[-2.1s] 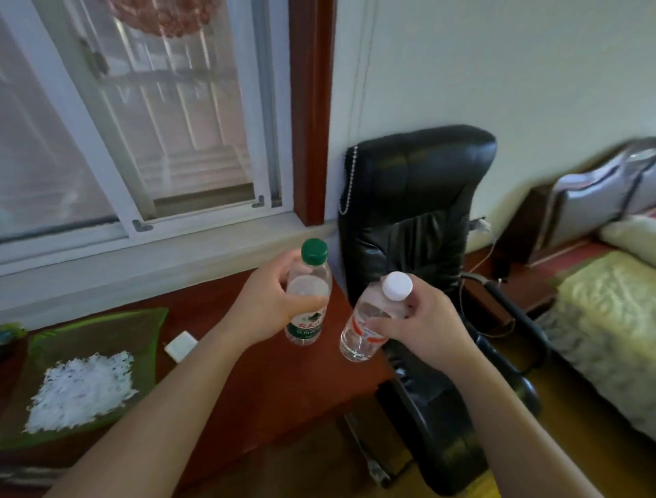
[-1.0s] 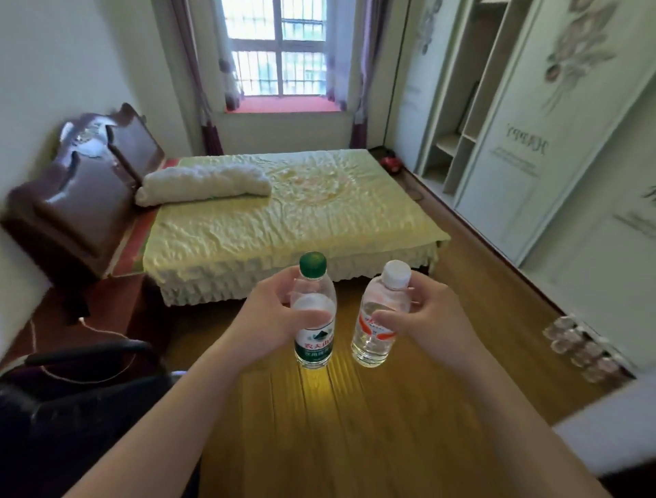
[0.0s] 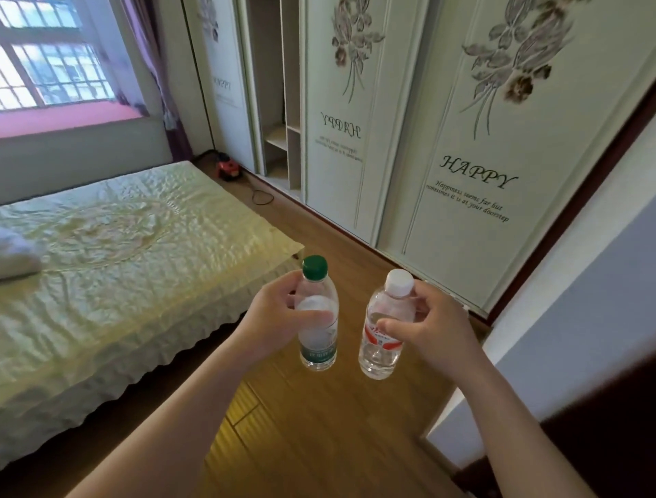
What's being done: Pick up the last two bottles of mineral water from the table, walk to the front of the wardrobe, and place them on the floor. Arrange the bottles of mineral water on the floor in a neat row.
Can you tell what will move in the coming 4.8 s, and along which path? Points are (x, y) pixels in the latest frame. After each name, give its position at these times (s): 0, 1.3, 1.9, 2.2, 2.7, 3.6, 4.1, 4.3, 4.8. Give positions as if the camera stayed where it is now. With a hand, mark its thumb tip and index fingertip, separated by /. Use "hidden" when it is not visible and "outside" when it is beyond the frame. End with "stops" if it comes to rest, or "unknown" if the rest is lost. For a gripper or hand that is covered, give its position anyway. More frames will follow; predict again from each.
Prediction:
green-capped water bottle: (317, 315) (386, 165) (414, 193) (411, 227) (402, 270) (399, 277) stops
white-capped red-label water bottle: (386, 327) (410, 171) (429, 198) (423, 233) (410, 277) (410, 281) stops
left hand: (329, 317)/(324, 286) (392, 168)/(392, 157) (417, 195)/(420, 189) (413, 230)/(415, 224) (403, 274)/(406, 267) (399, 279)/(403, 271) (420, 264)/(423, 256) (432, 269)/(435, 261) (448, 289)/(454, 283)
right hand: (376, 323)/(389, 286) (406, 169)/(415, 161) (425, 197)/(434, 190) (420, 232)/(426, 225) (407, 277)/(414, 272) (408, 279)/(416, 273) (424, 266)/(430, 261) (437, 271)/(444, 266) (461, 295)/(470, 292)

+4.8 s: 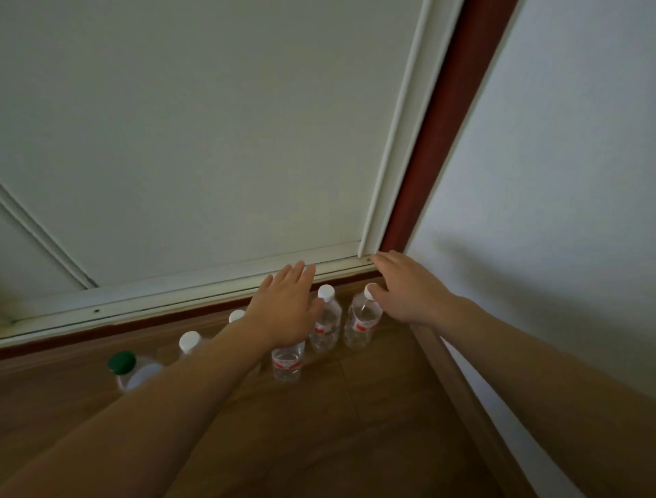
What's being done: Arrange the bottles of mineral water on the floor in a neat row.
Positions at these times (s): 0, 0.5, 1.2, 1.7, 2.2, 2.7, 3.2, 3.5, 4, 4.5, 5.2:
white-capped red-label water bottle: (241, 323) (241, 323) (241, 323) (241, 323) (241, 323) (241, 323) (241, 323) (241, 323) (241, 323) (250, 345) (286, 341)
white-capped red-label water bottle: (288, 358) (288, 358) (288, 358) (288, 358) (288, 358) (288, 358) (288, 358) (288, 358) (288, 358) (297, 343) (325, 334)
white-capped red-label water bottle: (325, 321) (328, 322) (345, 320) (347, 323) (354, 322) (356, 322) (358, 324) (349, 327) stops
white-capped red-label water bottle: (362, 318) (364, 317) (375, 315) (373, 318) (379, 315) (381, 315) (382, 316) (376, 310) stops
left hand: (323, 294)/(313, 258) (332, 305)/(338, 279) (359, 297)/(351, 284) (360, 299)/(348, 290) (366, 297)/(352, 289) (369, 298)/(354, 289) (371, 305)/(354, 292) (364, 305)/(346, 279) (261, 323)/(253, 300) (255, 329)/(258, 315) (294, 322)/(287, 312)
right hand: (368, 280)/(371, 250) (369, 301)/(364, 284) (379, 299)/(371, 289) (372, 302)/(370, 290) (377, 300)/(373, 288) (379, 300)/(375, 289) (381, 301)/(375, 287) (374, 297)/(365, 272) (281, 335)/(270, 309) (294, 328)/(286, 315) (322, 321)/(313, 308)

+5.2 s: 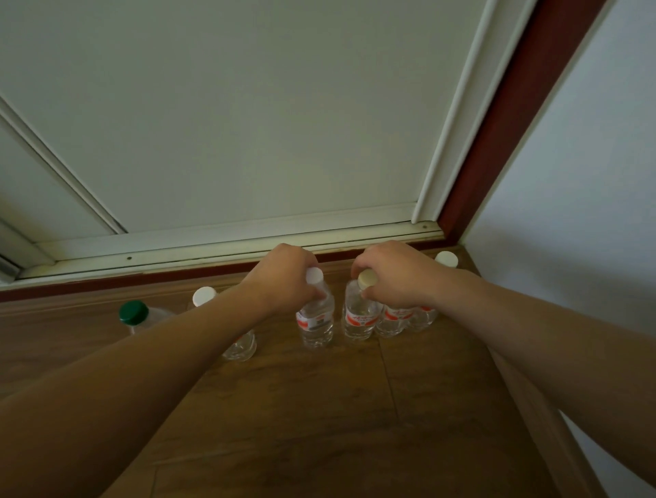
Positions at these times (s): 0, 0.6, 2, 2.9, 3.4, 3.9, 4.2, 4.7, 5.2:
green-capped water bottle: (152, 323) (152, 323) (152, 323) (135, 341) (161, 330) (228, 318) (242, 315) (239, 318) (237, 321)
white-capped red-label water bottle: (228, 331) (228, 331) (228, 331) (190, 330) (205, 321) (265, 312) (278, 311) (275, 312) (274, 315)
white-capped red-label water bottle: (315, 311) (326, 307) (326, 305) (327, 316) stops
white-capped red-label water bottle: (362, 308) (365, 307) (362, 305) (347, 314) stops
left hand: (325, 289)/(317, 278) (330, 285)/(337, 264) (334, 287)/(328, 260) (152, 319)/(150, 295) (179, 308)/(176, 292) (242, 299)/(241, 280) (258, 295)/(256, 277) (254, 297)/(252, 278) (251, 301)/(250, 280)
right hand: (359, 292)/(349, 275) (364, 287)/(354, 273) (353, 279)/(341, 246) (191, 310)/(181, 286) (210, 298)/(207, 287) (265, 294)/(257, 281) (279, 292)/(275, 282) (271, 297)/(273, 284) (272, 298)/(270, 286)

